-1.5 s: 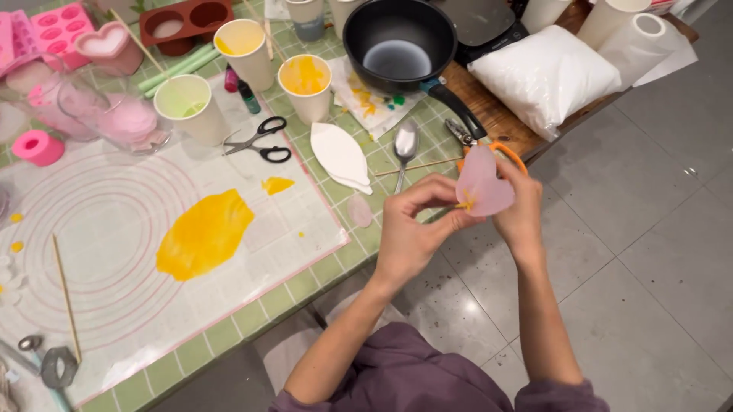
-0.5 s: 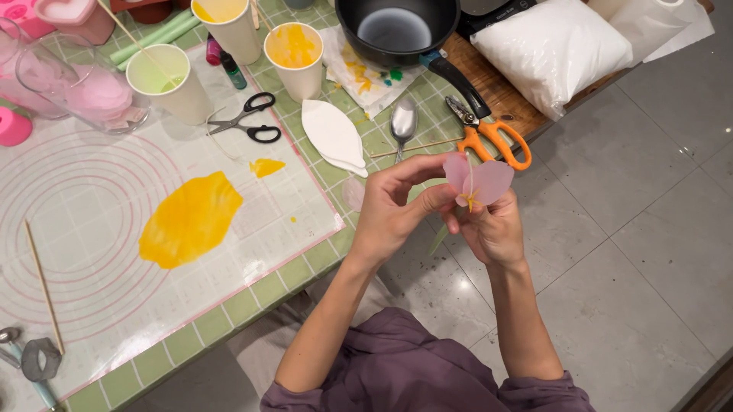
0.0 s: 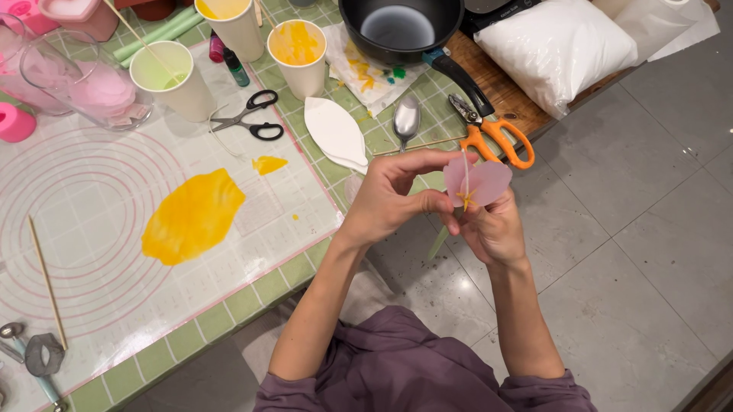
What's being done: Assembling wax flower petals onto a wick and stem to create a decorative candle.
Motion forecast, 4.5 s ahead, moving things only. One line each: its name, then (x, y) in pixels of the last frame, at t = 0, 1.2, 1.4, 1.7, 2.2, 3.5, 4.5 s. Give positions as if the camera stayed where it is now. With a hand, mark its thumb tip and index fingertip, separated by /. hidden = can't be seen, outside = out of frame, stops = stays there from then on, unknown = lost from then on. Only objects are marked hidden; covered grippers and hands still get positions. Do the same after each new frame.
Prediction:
pink wax flower on green stem: (474, 188) (461, 185) (456, 186) (457, 186) (463, 189) (454, 197) (467, 229)
left hand: (453, 201)/(467, 160) (443, 198)/(455, 166) (441, 198)/(450, 170) (439, 201)/(454, 167) (443, 207)/(456, 171) (450, 222)/(452, 181) (477, 252)/(481, 215)
right hand: (477, 204)/(459, 185) (460, 200)/(445, 185) (447, 198)/(437, 176) (447, 199)/(442, 181) (452, 196)/(444, 179) (453, 206)/(440, 186) (464, 219)/(462, 215)

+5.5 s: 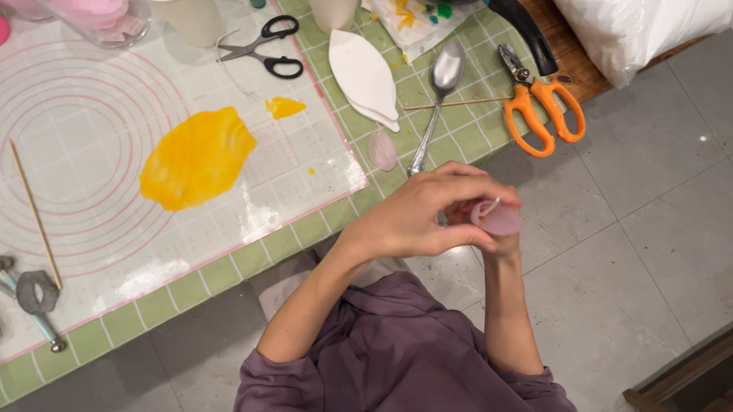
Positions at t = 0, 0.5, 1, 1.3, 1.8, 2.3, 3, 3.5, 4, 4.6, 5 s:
pink wax flower on green stem: (495, 217) (445, 155) (427, 141) (452, 142) (468, 135) (473, 145) (474, 149) (501, 143) (515, 150) (449, 144) (450, 128)
clear glass of pink petals: hidden outside outside outside (250, 141) (308, 128) (311, 119) stops
pink wax petal: hidden hidden hidden hidden hidden hidden (323, 118) (388, 39) outside (296, 103) (282, 99)
left hand: (493, 251)/(511, 205) (384, 138)/(387, 88) unknown
right hand: (476, 226)/(468, 207) (443, 166)/(433, 167) (426, 155)/(413, 162) (447, 156)/(431, 158) (462, 153)/(448, 153) (467, 165)/(451, 165) (470, 167)/(453, 165) (493, 162)/(477, 158) (505, 168)/(489, 163) (446, 163)/(429, 161) (447, 150)/(428, 149)

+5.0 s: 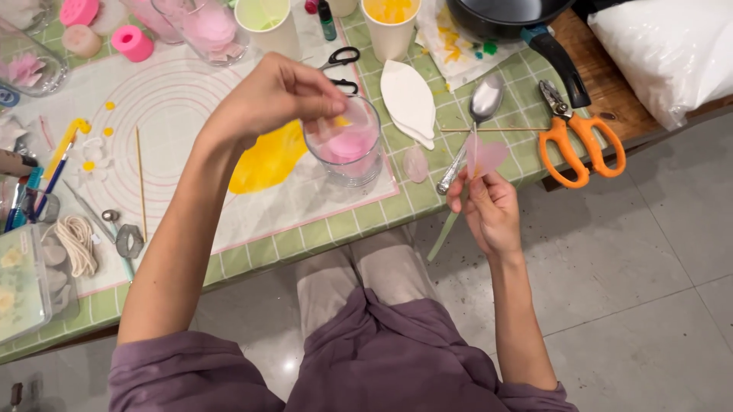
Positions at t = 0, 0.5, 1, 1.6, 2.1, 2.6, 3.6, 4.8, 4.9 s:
pink wax flower on green stem: (483, 159) (526, 170) (565, 192) (562, 194) (566, 189) (593, 192) (600, 209) (595, 226) (594, 226)
pink wax petal: (325, 124) outside outside hidden hidden (543, 26) hidden (583, 216) (579, 217)
left hand: (339, 107)/(347, 102) outside outside outside unknown
right hand: (478, 180)/(461, 177) (519, 189)/(502, 184) (551, 206)/(535, 200) (551, 208)/(540, 191) (555, 206)/(543, 187) (572, 209)/(563, 195) (569, 231)/(551, 207) (568, 237)/(556, 217) (562, 240)/(552, 219)

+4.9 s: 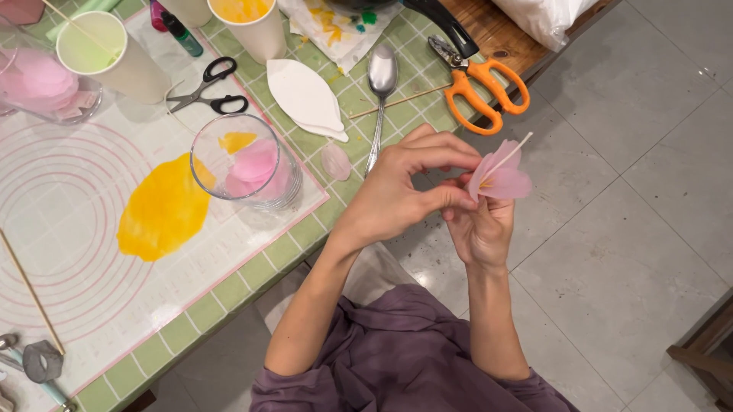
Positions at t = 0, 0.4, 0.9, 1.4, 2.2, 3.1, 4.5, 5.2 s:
pink wax flower on green stem: (499, 175) (495, 185) (486, 208) (476, 219) (457, 166) (482, 202) (463, 222) (464, 221)
left hand: (468, 206)/(483, 171) (464, 207)/(479, 176) (455, 221)/(469, 194) (445, 234)/(457, 209) (428, 192)/(432, 173) (449, 211)/(440, 201) (447, 253)/(500, 189) (466, 259)/(468, 168)
right hand: (481, 194)/(467, 177) (475, 200)/(465, 182) (469, 211)/(462, 201) (457, 223)/(455, 218) (452, 188)/(438, 178) (464, 214)/(464, 205) (453, 241)/(447, 183) (461, 245)/(447, 221)

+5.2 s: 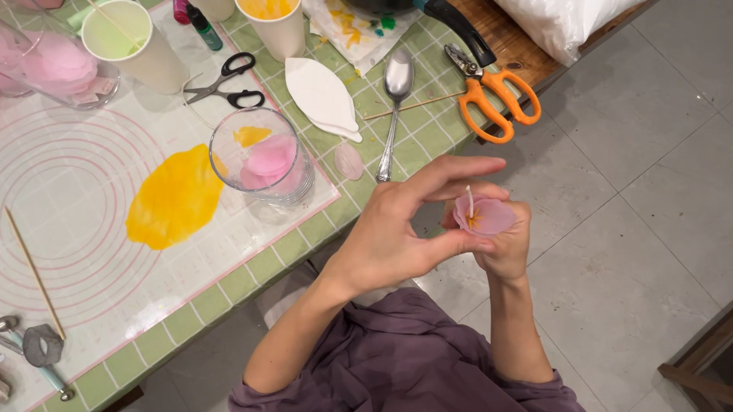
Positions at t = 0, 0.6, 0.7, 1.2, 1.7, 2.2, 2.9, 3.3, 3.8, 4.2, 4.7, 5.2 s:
pink wax flower on green stem: (482, 215) (476, 240) (477, 244) (476, 221) (459, 191) (492, 154) (502, 185) (500, 200) (475, 146) (475, 166) (469, 188) (466, 190)
left hand: (487, 250)/(495, 161) (483, 266)/(509, 207) (484, 267)/(510, 219) (477, 252)/(491, 191) (469, 216)/(477, 170) (486, 187)/(467, 130) (482, 211)/(477, 183) (478, 222)/(473, 191) (454, 162)/(458, 148) (457, 181)/(461, 151) (463, 211)/(471, 181) (460, 210)/(465, 184)
right hand: (475, 240)/(460, 217) (470, 226)/(468, 228) (472, 225)/(474, 233) (465, 211)/(467, 215) (455, 199)/(458, 180) (475, 171)/(475, 162) (489, 215)/(481, 189) (487, 220)/(484, 207) (466, 166)/(455, 156) (471, 180)/(457, 168) (462, 197)/(457, 189) (461, 198)/(452, 195)

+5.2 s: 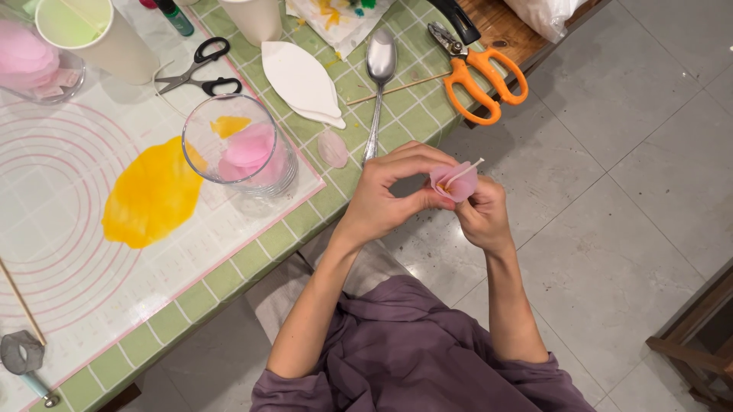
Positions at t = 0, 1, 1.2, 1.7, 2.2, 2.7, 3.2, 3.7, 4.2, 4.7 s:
pink wax flower on green stem: (454, 182) (476, 188) (478, 189) (485, 190) (468, 197) (475, 191) (491, 127) (504, 139) (501, 140) (527, 136)
left hand: (448, 203)/(452, 176) (481, 220)/(471, 191) (503, 200)/(510, 172) (482, 229)/(483, 199) (475, 219)/(474, 151) (478, 216)/(478, 145) (467, 189)/(471, 170) (464, 196)/(473, 184) (462, 196)/(477, 178) (435, 169)/(426, 157)
right hand: (449, 190)/(440, 188) (457, 204)/(459, 181) (466, 195)/(464, 186) (460, 203)/(467, 180) (447, 193)/(464, 173) (460, 183)/(468, 175) (496, 176)/(479, 141) (498, 173)/(466, 168) (491, 170)/(458, 170) (503, 172)/(479, 161)

